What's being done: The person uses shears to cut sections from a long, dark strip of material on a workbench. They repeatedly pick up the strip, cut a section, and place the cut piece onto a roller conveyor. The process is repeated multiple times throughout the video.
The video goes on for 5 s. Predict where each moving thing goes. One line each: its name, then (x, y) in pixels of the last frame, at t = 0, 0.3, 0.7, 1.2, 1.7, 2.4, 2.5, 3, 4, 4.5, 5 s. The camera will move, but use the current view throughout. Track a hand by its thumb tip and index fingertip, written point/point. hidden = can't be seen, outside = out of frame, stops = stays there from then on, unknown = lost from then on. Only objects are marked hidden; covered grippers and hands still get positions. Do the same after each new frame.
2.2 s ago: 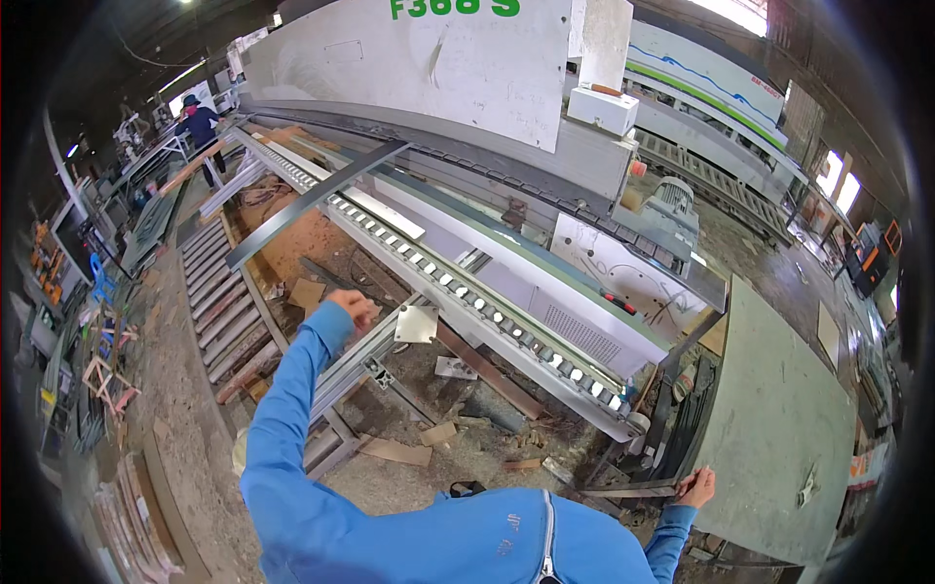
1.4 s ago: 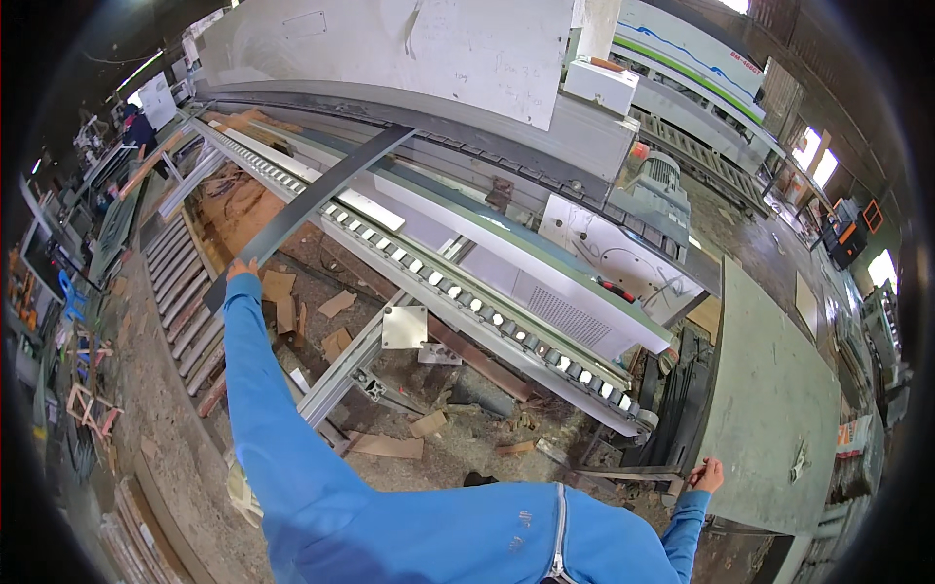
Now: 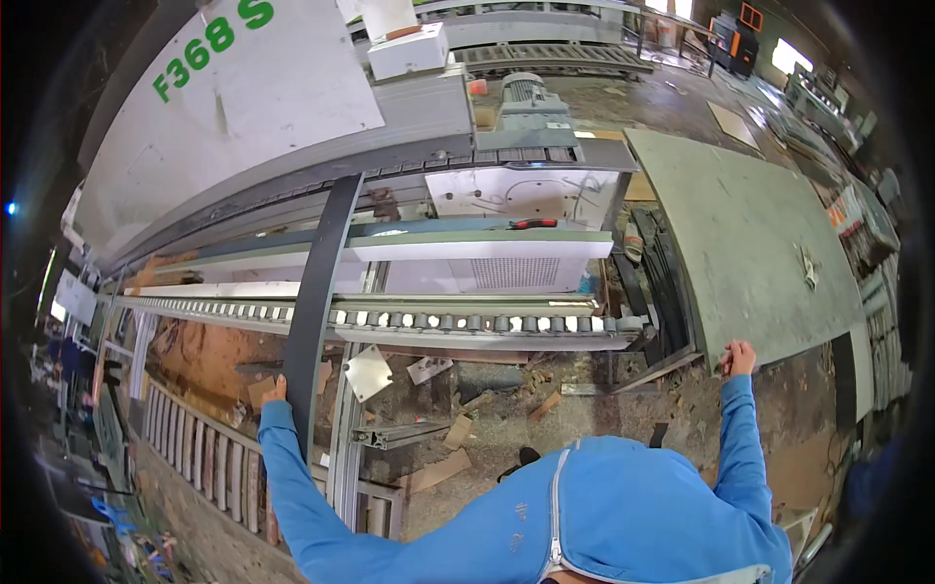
long dark panel strip with white label: (310, 314) (336, 313) (376, 317) (430, 320) (484, 317) (674, 337) (709, 340) (784, 343) (807, 336) (794, 334) (779, 340)
crumpled off-white work glove: (808, 267) (808, 267) (808, 267) (808, 267) (808, 267) (816, 277) (820, 286) stops
left hand: (284, 367)/(280, 381) (307, 373)/(306, 391) (343, 377)/(341, 396) (390, 384)/(384, 403) (431, 381)/(419, 407) (607, 447)/(591, 465) (641, 455)/(625, 473) (704, 458)/(687, 472) (698, 449)/(683, 464) (659, 450)/(651, 470) (692, 418)/(677, 439)
right hand: (737, 342)/(731, 349) (739, 344)/(732, 351) (739, 344)/(733, 350) (737, 344)/(730, 351) (760, 328)/(755, 333) (805, 297)/(808, 293) (812, 301)/(815, 300) (799, 262)/(796, 261) (781, 241)/(779, 243) (781, 233)/(777, 235) (786, 232)/(783, 234)

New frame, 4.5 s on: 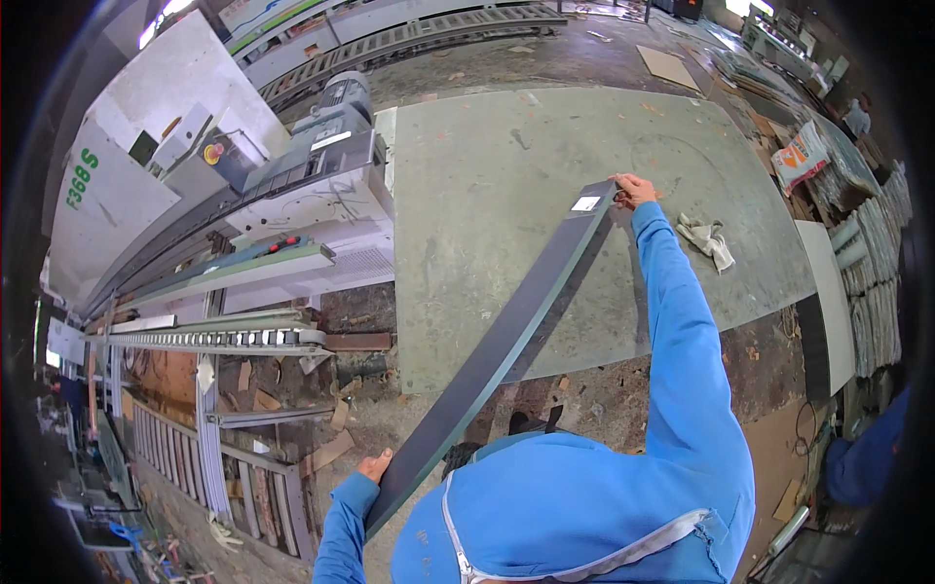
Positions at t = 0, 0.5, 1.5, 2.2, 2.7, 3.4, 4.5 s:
long dark panel strip with white label: (497, 350) (513, 344) (507, 341) (643, 285) (631, 245) (613, 246) (613, 246)
left hand: (387, 451)/(394, 468) (412, 426)/(415, 443) (429, 430)/(422, 441) (502, 398)/(492, 409) (361, 409)/(361, 417) (295, 437)/(298, 445) (146, 401)/(152, 407)
right hand: (616, 175)/(612, 179) (641, 171)/(638, 176) (566, 342)/(563, 360) (650, 367)/(638, 370) (589, 306)/(587, 306) (342, 354)/(356, 366) (237, 312)/(243, 318)

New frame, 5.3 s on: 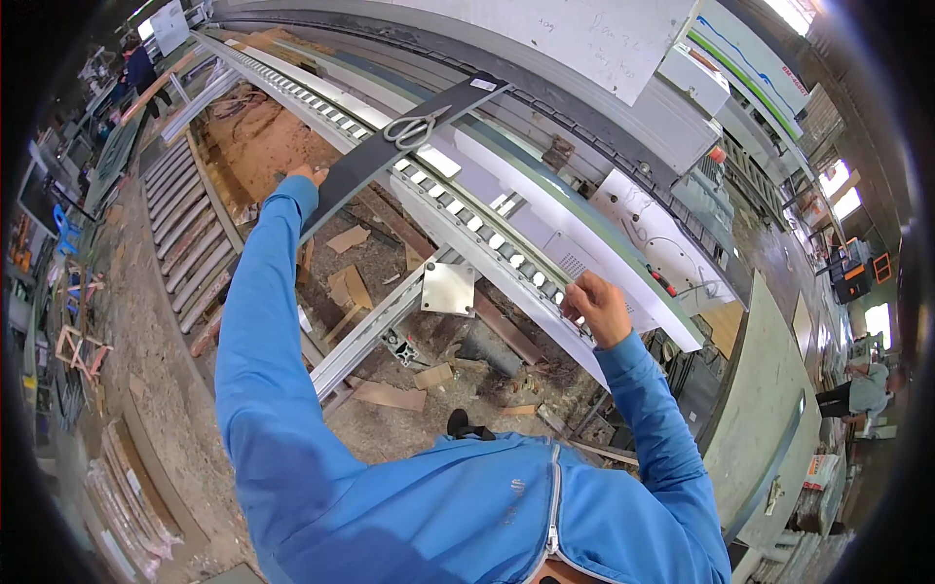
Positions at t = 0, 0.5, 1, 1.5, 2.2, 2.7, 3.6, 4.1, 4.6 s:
long dark panel strip with white label: (377, 152) (408, 173) (439, 220) (481, 255) (556, 288) (575, 326) (749, 474) (735, 485) (730, 480)
metal shears: (415, 128) (415, 128) (478, 163) (562, 208) (766, 486) (759, 540) (804, 488) (803, 489) (803, 479)
left hand: (325, 171)/(305, 177) (384, 183)/(368, 186) (428, 217)/(419, 220) (467, 246)/(462, 255) (511, 270)/(488, 282) (551, 292)/(515, 293) (626, 512)/(616, 504) (615, 547)/(617, 551) (613, 551)/(617, 552)
right hand: (567, 286)/(571, 297) (507, 206)/(509, 201) (491, 183)/(503, 177) (550, 227)/(564, 219) (737, 484)/(730, 475) (730, 523)/(720, 526) (771, 477)/(777, 480) (764, 474)/(773, 472) (759, 462)/(765, 460)

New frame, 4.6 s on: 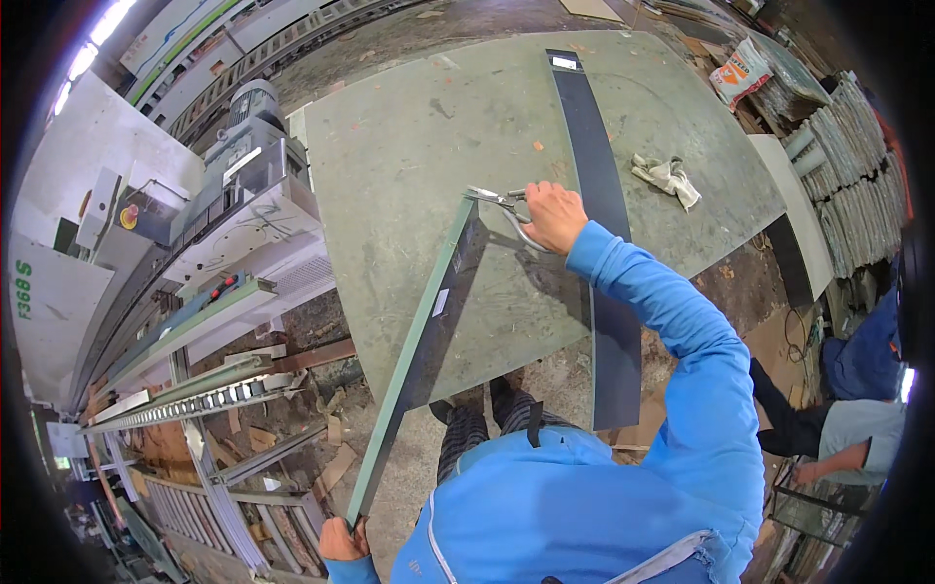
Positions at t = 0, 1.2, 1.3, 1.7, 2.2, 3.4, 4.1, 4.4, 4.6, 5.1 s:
long dark panel strip with white label: (416, 347) (407, 348) (406, 345) (411, 344) (411, 347) (406, 349) (391, 374) (401, 382) (404, 384) (409, 382)
metal shears: (510, 206) (506, 178) (496, 171) (490, 174) (503, 207) (503, 204) (515, 186) (493, 214) (476, 221) (468, 215)
left hand: (362, 524)/(346, 530) (352, 529)/(342, 525) (357, 529)/(346, 525) (359, 524)/(342, 528) (362, 525)/(348, 530) (362, 530)/(347, 527) (337, 507)/(337, 514) (365, 519)/(375, 532) (377, 522)/(386, 533) (381, 518)/(391, 531)
right hand: (522, 220)/(536, 201) (500, 201)/(509, 200) (480, 194)/(487, 195) (472, 192)/(484, 197) (527, 217)/(533, 198) (528, 209)/(532, 203) (524, 199)/(537, 193) (504, 229)/(515, 212) (494, 232)/(501, 214) (494, 219)/(495, 204)

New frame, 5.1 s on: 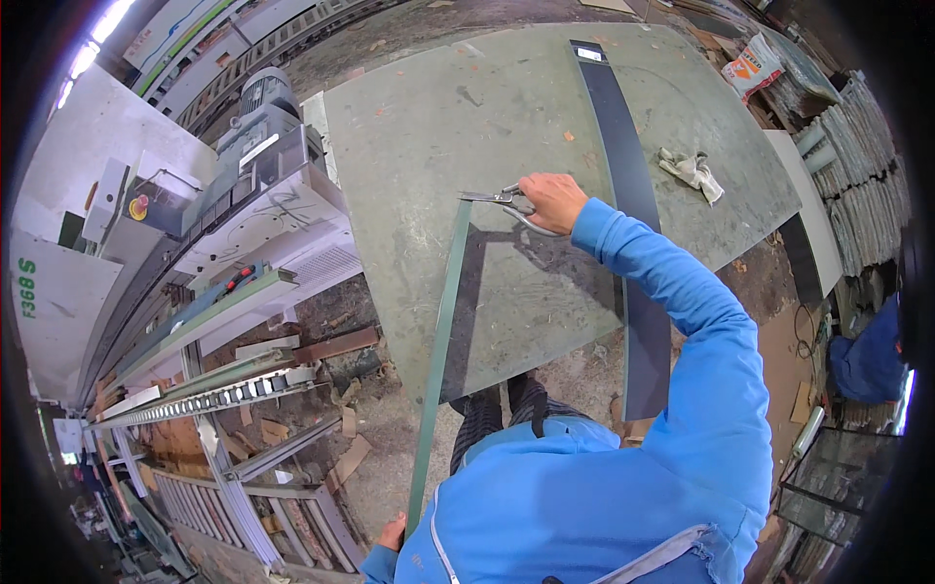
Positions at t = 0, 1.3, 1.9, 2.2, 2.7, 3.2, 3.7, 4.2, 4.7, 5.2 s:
long dark panel strip with white label: (637, 204) (637, 204) (608, 245) (547, 292) (553, 312) (552, 323) (547, 320) (539, 318) (572, 317) (508, 340)
long dark panel strip with white label: (434, 372) (437, 340) (463, 210) stops
metal shears: (504, 203) (619, 187) (643, 371) (550, 441) (699, 267) (667, 209) (669, 209) (669, 209) (657, 172) (642, 175)
left hand: (405, 512)/(414, 524) (388, 475)/(390, 485) (471, 227)/(454, 226) (561, 252)/(548, 258) (502, 436)/(483, 421) (479, 493)/(468, 492) (475, 493)/(466, 490) (467, 494)/(456, 487) (465, 492)/(455, 488) (442, 469)/(440, 480)
right hand: (530, 208)/(532, 193) (610, 205)/(617, 194) (616, 368)/(609, 365) (526, 445)/(521, 437) (690, 282)/(705, 280) (675, 223)/(687, 208) (680, 225)/(687, 214) (684, 226)/(686, 218) (648, 195)/(651, 196) (650, 190)/(656, 185)

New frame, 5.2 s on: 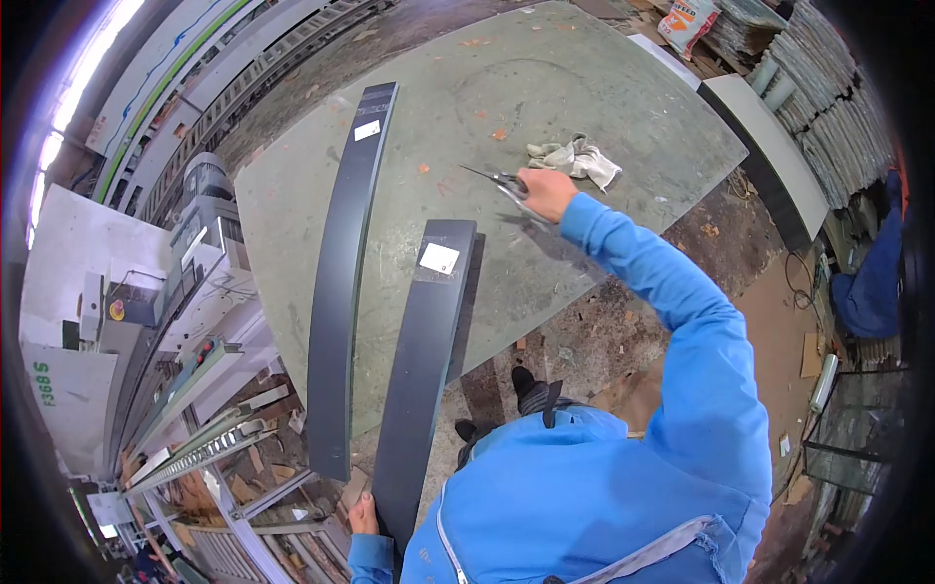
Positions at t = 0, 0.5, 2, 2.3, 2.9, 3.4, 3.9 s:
long dark panel strip with white label: (421, 372) (425, 368) (377, 328) (336, 266) (339, 310) (328, 389) (395, 504)
long dark panel strip with white label: (336, 277) (336, 277) (336, 277) (336, 277) (350, 318) (342, 387) (401, 501)
metal shears: (505, 185) (483, 217) (542, 190) (552, 194) (552, 194) (552, 194) hidden
left hand: (369, 493)/(375, 502) (402, 504)/(410, 516) (352, 434)/(362, 443) (308, 297)/(313, 314) (302, 395)/(311, 404) (339, 451)/(350, 448) outside
right hand: (519, 199)/(530, 190) (504, 228)/(507, 210) (560, 201)/(564, 190) (496, 286)/(495, 275) (411, 449)/(419, 450) (347, 412)/(335, 398) (364, 454)/(350, 428)

